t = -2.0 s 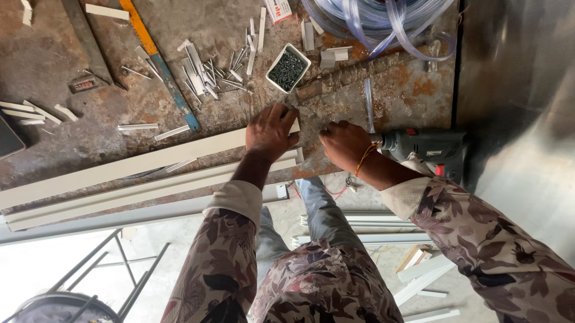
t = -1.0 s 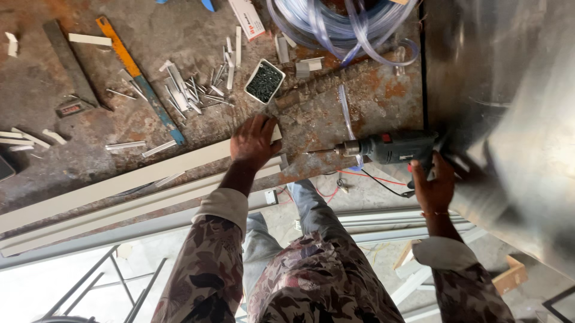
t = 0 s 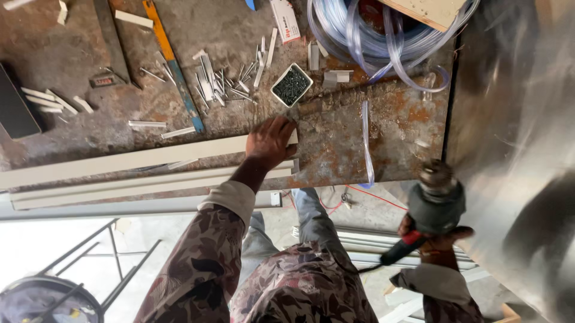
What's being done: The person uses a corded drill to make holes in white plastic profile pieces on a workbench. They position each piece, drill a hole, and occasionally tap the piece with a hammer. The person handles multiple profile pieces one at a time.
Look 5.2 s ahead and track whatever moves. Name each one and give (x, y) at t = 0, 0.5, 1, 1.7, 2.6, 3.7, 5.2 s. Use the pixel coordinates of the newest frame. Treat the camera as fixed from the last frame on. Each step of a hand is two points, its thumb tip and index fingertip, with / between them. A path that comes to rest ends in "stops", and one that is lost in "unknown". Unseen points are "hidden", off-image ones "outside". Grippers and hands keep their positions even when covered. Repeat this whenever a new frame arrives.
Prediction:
dark green corded drill: (436, 205) (476, 191) (368, 156) (348, 144) (339, 141) (316, 148) (316, 150)
long flat white plastic profile: (144, 159) (145, 159) (157, 157) (162, 156) stops
left hand: (295, 150)/(293, 124) (298, 151)/(296, 125) (300, 149)/(297, 124) (301, 148)/(297, 124) (301, 148)/(297, 125) (300, 147)/(298, 126) (306, 141)/(291, 125)
right hand: (458, 218)/(426, 216) (493, 227)/(492, 200) (400, 192)/(400, 141) (383, 180)/(388, 121) (371, 178)/(378, 116) (363, 181)/(355, 126) (364, 184)/(355, 123)

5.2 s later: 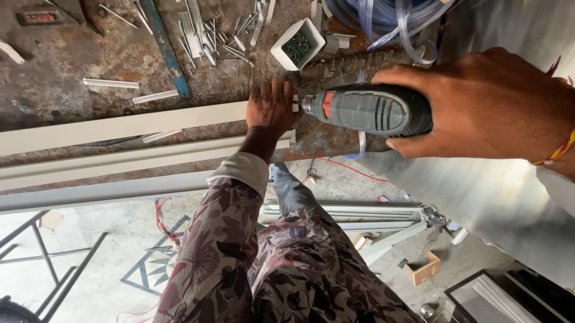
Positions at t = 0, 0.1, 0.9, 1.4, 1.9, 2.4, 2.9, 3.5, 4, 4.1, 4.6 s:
dark green corded drill: (367, 110) (366, 109) (369, 108) (369, 112) (366, 115) (385, 134) (397, 154) (391, 137) (402, 147) (400, 154) (397, 165)
left hand: (300, 111)/(284, 93) (298, 107)/(284, 93) (299, 113)/(299, 94) (298, 117)/(299, 95) (299, 118)/(297, 81) (299, 118)/(296, 94) (299, 118)/(296, 95) (298, 118)/(293, 95) (299, 117)/(297, 94) (299, 117)/(297, 95) (295, 106)/(293, 101)
right hand: (407, 146)/(393, 85) (406, 147)/(392, 83) (406, 142)/(390, 77) (407, 147)/(397, 80) (402, 153)/(387, 85) (409, 174)/(411, 113) (416, 176)/(411, 153) (402, 178)/(410, 120) (422, 172)/(418, 142) (416, 176)/(412, 155) (414, 184)/(402, 168)

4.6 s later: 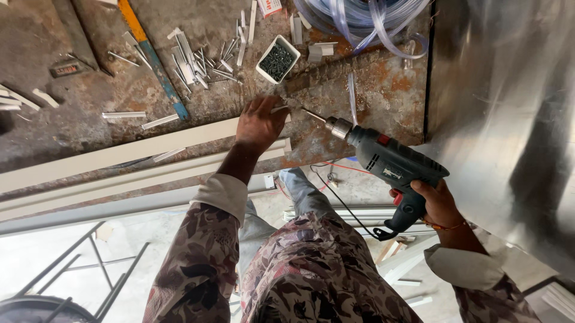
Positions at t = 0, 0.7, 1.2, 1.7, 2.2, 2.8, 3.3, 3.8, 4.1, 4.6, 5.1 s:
dark green corded drill: (395, 164) (391, 179) (388, 189) (387, 190) (384, 175) (394, 122) stops
long flat white plastic profile: (140, 152) (129, 150) (129, 150) (129, 150) (129, 150) (129, 150) (129, 150) (133, 149) (133, 151) (127, 153) (123, 154)
left hand: (287, 116)/(285, 111) (275, 137)/(276, 127) (277, 138)/(282, 139) (279, 135)/(285, 137) (290, 134)/(293, 135) (309, 99)/(310, 100) (297, 126)/(292, 116) (278, 128)/(279, 100) (271, 130)/(277, 102) (267, 131)/(273, 105) (264, 135)/(271, 108)
right hand: (413, 183)/(403, 167) (412, 197)/(398, 183) (409, 210)/(396, 193) (408, 210)/(394, 198) (405, 185)/(388, 180) (396, 135)/(426, 117) (396, 137)/(430, 124) (284, 127)/(287, 102) (282, 125)/(283, 99) (281, 126)/(278, 106) (279, 125)/(277, 109)

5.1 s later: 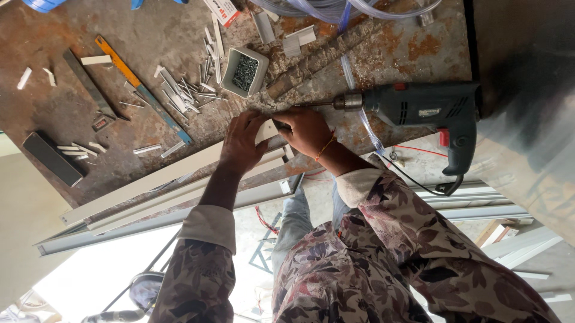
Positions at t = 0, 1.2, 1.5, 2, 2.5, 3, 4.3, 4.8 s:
left hand: (267, 144)/(266, 116) (275, 140)/(267, 113) stops
right hand: (278, 132)/(272, 116) (279, 131)/(274, 116) (282, 132)/(276, 117) (279, 130)/(280, 124) (282, 129)/(283, 123) (283, 129)/(283, 123) (287, 134)/(289, 130) (474, 141)/(486, 140)

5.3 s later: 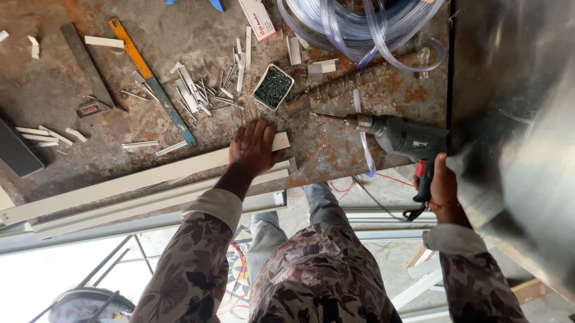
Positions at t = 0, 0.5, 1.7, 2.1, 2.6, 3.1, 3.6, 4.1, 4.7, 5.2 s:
dark green corded drill: (411, 141) (413, 179) (312, 205) (290, 199) (279, 197) (258, 203) (234, 208) (237, 205) (235, 202) (224, 195)
long flat white plastic profile: (147, 178) (145, 179) (152, 176) (156, 175) (155, 176) (153, 176) (156, 175) (157, 175) (158, 177) (161, 178)
left hand: (284, 150)/(271, 131) (284, 150)/(270, 123) (291, 151)/(284, 130) (292, 151)/(286, 127) (291, 150)/(284, 127) (289, 152)/(293, 128) (286, 148)/(296, 130) (288, 147)/(295, 129) (287, 155)/(298, 131) (289, 156)/(301, 135)
right hand: (443, 155)/(419, 168) (434, 177)/(400, 162) (395, 228)/(413, 169) (379, 219)/(394, 160) (372, 217)/(386, 154) (369, 232)/(358, 159) (368, 228)/(339, 160) (370, 230)/(348, 160) (371, 237)/(346, 159) (355, 242)/(346, 166)

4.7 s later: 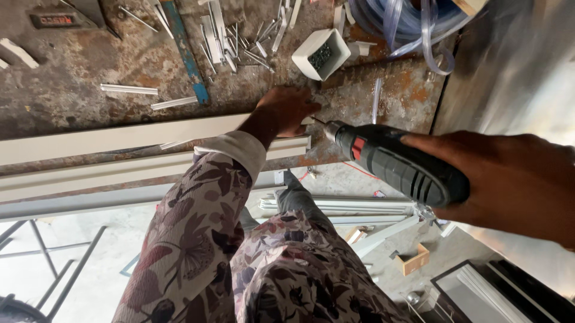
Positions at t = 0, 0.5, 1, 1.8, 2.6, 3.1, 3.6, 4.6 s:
dark green corded drill: (395, 163) (394, 168) (396, 167) (397, 168) (397, 167) (398, 165) (397, 164) (408, 144)
right hand: (445, 210)/(414, 139) (434, 214)/(412, 145) (440, 215)/(412, 145) (453, 218)/(415, 144) (451, 214)/(411, 144) (449, 212)/(419, 145) (447, 208)/(407, 138) (422, 185)/(423, 123)

